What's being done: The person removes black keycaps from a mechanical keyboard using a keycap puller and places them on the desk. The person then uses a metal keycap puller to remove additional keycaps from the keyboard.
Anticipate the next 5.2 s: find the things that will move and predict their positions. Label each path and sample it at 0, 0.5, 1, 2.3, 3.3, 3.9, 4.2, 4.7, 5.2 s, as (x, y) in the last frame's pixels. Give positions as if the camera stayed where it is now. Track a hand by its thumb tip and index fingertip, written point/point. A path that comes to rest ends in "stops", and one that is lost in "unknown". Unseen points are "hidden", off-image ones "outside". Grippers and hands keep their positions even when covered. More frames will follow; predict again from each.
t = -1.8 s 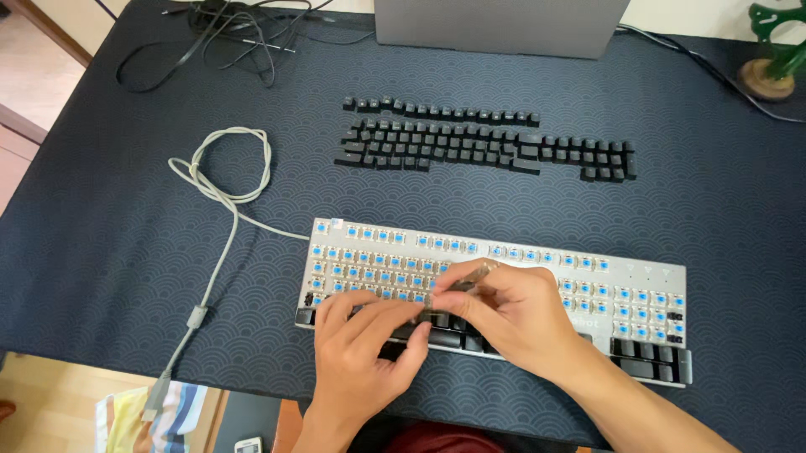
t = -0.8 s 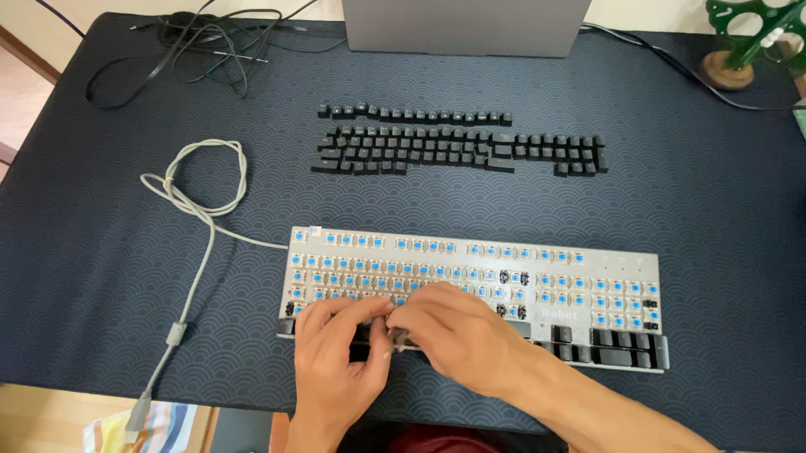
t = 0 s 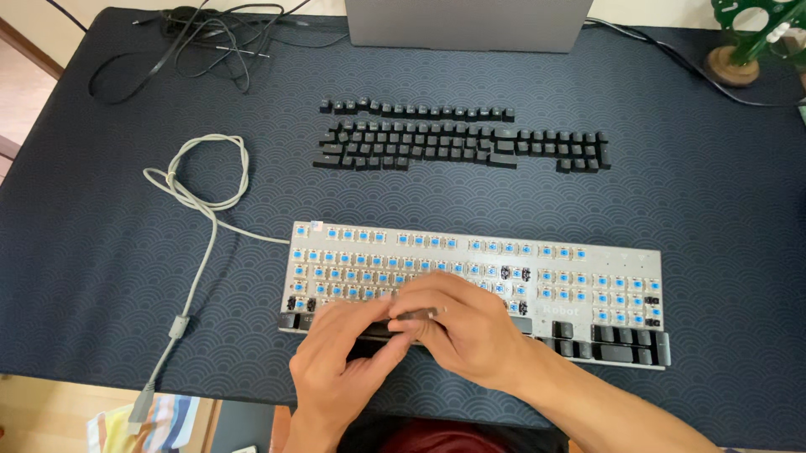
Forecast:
metal keycap puller: (418, 313) (470, 348) (430, 354) (419, 159) (463, 253) (393, 338) (414, 331) (440, 291) (462, 334)
small black keycap: hidden (389, 313) (384, 305) (411, 163) stops
small black keycap: hidden (423, 316) (423, 316) (423, 316) (423, 316) (421, 313) (421, 312) (419, 310) (407, 310)
left hand: (408, 324)/(389, 308) (391, 316)/(385, 312) (386, 317)/(382, 320) (417, 332)/(410, 331) (423, 330)/(404, 326) (419, 334)/(400, 306) (428, 327)/(408, 309) (429, 312)/(412, 295) (410, 309)/(405, 307)
right hand: (402, 314)/(395, 310) (451, 312)/(450, 334) (388, 330)/(386, 312) (418, 173)/(427, 157) (445, 276)/(449, 258) (417, 314)/(406, 322) (426, 317)/(417, 319) (427, 305)/(425, 304) (454, 320)/(455, 321)

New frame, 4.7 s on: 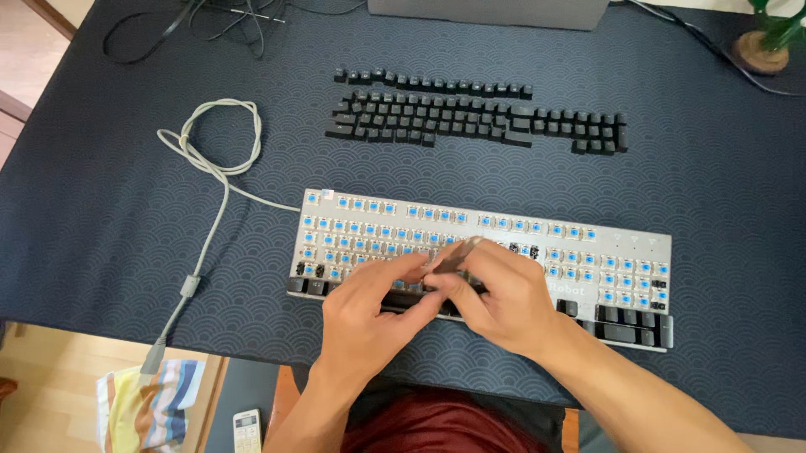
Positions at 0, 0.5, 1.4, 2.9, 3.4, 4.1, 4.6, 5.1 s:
metal keycap puller: (451, 260) (470, 302) (462, 159) (443, 304) (438, 301) (479, 283) (469, 274) (475, 284)
small black keycap: (428, 279) (416, 278) (447, 153) (440, 142) stops
small black keycap: (447, 290) (447, 290) (447, 290) hidden hidden (442, 285) (440, 284) (431, 279)
left hand: (438, 281)/(423, 263) (419, 278)/(415, 274) (406, 283)/(414, 267) (448, 299)/(433, 280) (443, 298)/(433, 275) (453, 289)/(437, 276) (446, 287)/(432, 271) (433, 283)/(428, 261)
right hand: (437, 273)/(435, 273) (464, 287)/(463, 291) (465, 160)/(468, 162) (455, 304)/(439, 295) (446, 301)/(436, 292) (453, 286)/(456, 278) (447, 280)/(447, 277) (451, 270)/(454, 263)

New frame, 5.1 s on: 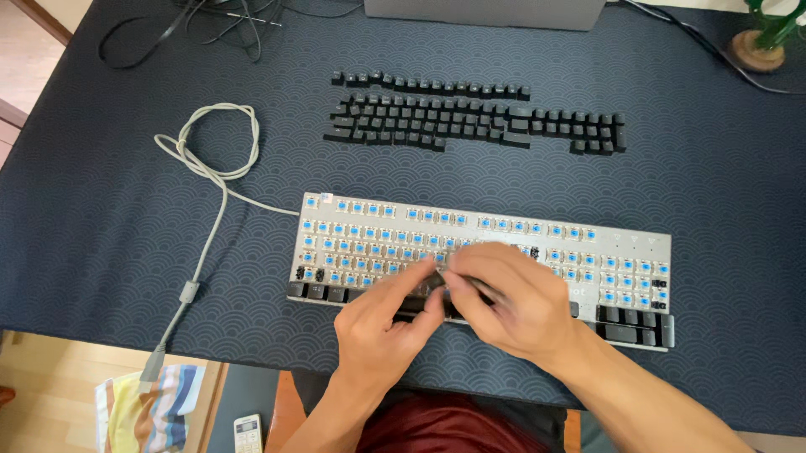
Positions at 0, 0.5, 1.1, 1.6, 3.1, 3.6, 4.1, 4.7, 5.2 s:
metal keycap puller: (476, 287) (479, 327) (463, 163) (475, 139) (478, 303) (515, 284) (527, 277) (511, 280) (476, 146)
small black keycap: (432, 282) (441, 211) (449, 151) (449, 143) stops
small black keycap: (461, 294) (461, 294) (461, 294) (461, 294) hidden (466, 290) (462, 283) (467, 260) (464, 146)
left hand: (434, 286)/(428, 264) (421, 288)/(434, 276) (426, 290)/(433, 276) (430, 290)/(438, 280) (456, 297)/(466, 282) (475, 289)/(467, 275) (463, 285)/(459, 276) (457, 291)/(455, 268) (463, 304)/(459, 290)
right hand: (452, 273)/(455, 266) (441, 301)/(436, 283) (474, 165)/(469, 166) (460, 147)/(473, 143) (470, 305)/(465, 294) (483, 293)/(478, 278) (504, 265)/(498, 265) (478, 280)/(477, 275) (474, 155)/(483, 159)

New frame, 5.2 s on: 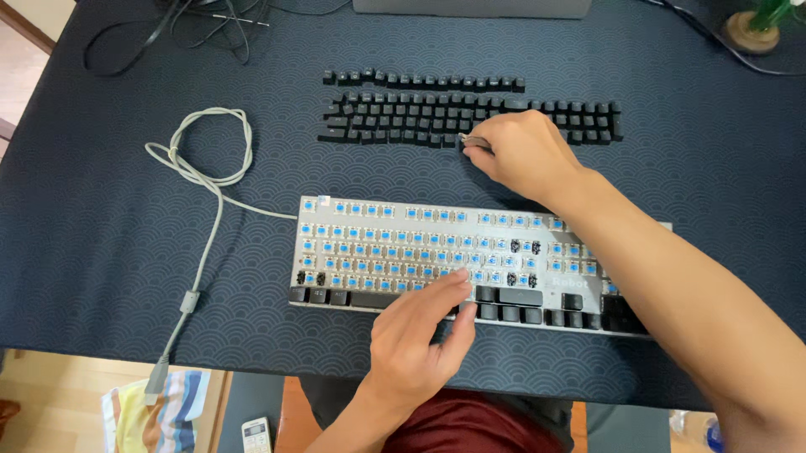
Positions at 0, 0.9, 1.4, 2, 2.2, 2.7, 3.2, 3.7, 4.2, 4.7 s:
metal keycap puller: (475, 141) (528, 256) (486, 301) (514, 302) (520, 323) (509, 292) (526, 340) (540, 329) (490, 156) (508, 128)
small black keycap: (486, 294) (486, 294) hidden hidden hidden hidden (471, 296) (477, 275) (480, 147) (478, 139)
left hand: (469, 304)/(465, 291) (507, 309)/(470, 275) (504, 304)/(474, 275) (511, 311)/(475, 279) (479, 298)/(481, 285) (495, 305)/(471, 302) (477, 301)/(464, 287) (468, 296)/(466, 274) (475, 297)/(472, 280) (476, 297)/(475, 285)
right hand: (473, 151)/(482, 154) (530, 265)/(528, 248) (489, 306)/(477, 290) (498, 297)/(488, 293) (486, 319)/(481, 302) (481, 303)/(491, 294) (491, 306)/(484, 300) (489, 304)/(486, 286) (497, 155)/(490, 149) (490, 145)/(500, 123)

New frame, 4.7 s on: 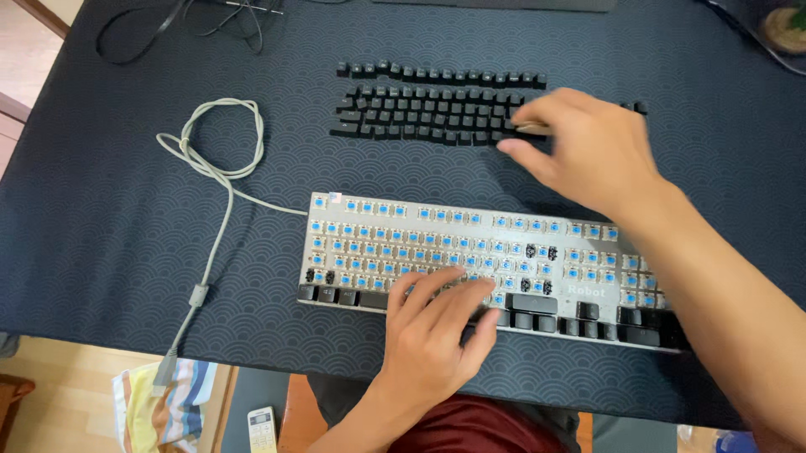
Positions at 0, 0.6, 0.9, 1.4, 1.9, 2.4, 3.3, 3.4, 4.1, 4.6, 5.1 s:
metal keycap puller: (529, 127) (565, 334) (558, 301) (546, 298) (557, 282) (574, 235) (541, 141) (541, 138) (672, 284) (633, 314) (661, 318)
long black shift keycap: (531, 303) (535, 305) (543, 307) (539, 304) (548, 288) (537, 222) (522, 139) (522, 139) (531, 139) stops
left hand: (491, 304)/(491, 291) (511, 319)/(511, 293) (496, 303)/(511, 290) (485, 296)/(518, 265) (532, 295)/(526, 267) (524, 237)/(512, 217) (507, 228)/(492, 195) (508, 228)/(491, 195) (569, 341)/(587, 269) (581, 339)/(614, 282) (580, 339)/(599, 292)
right hand: (509, 144)/(521, 122) (542, 335)/(559, 304) (529, 334)/(572, 304) (531, 322)/(568, 297) (537, 317)/(581, 303) (545, 238)/(548, 212) (538, 144)/(542, 141) (534, 146)/(543, 137) (637, 295)/(649, 283) (601, 312)/(617, 304) (627, 306)/(620, 303)

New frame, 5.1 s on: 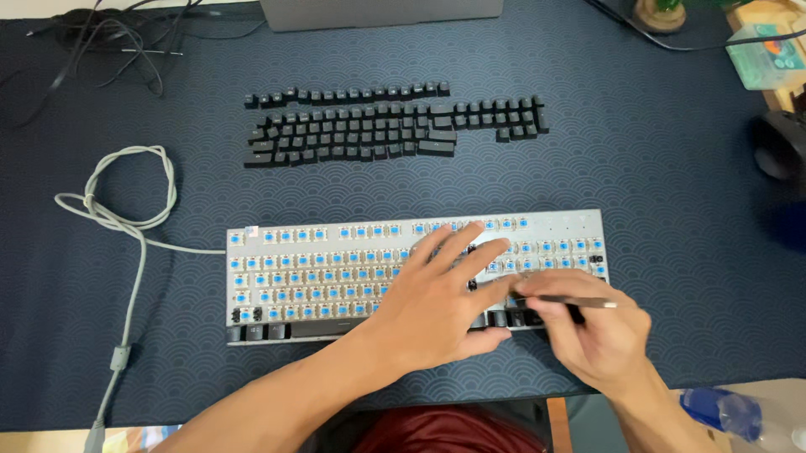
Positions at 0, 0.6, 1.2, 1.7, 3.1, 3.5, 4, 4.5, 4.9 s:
metal keycap puller: (567, 301) (538, 289) (489, 273) (489, 248) (487, 146) (578, 172) (603, 279) (580, 295) (587, 310)
small black keycap: (518, 299) (489, 285) (464, 250) (451, 244) (474, 148) stops
left hand: (505, 333)/(514, 284) (498, 286)/(488, 277) (465, 268)/(465, 242) (447, 256)/(443, 237) (448, 263)/(451, 244) (466, 283)/(461, 256) (555, 336)/(560, 245) (551, 327)/(554, 238) (551, 322)/(563, 262)
right hand: (537, 294)/(531, 293) (507, 288)/(513, 288) (469, 249)/(458, 252) (490, 232)/(472, 254) (489, 154)/(490, 137) (564, 203)/(548, 173) (574, 289)/(576, 285) (562, 299)/(559, 289) (569, 302)/(561, 301)

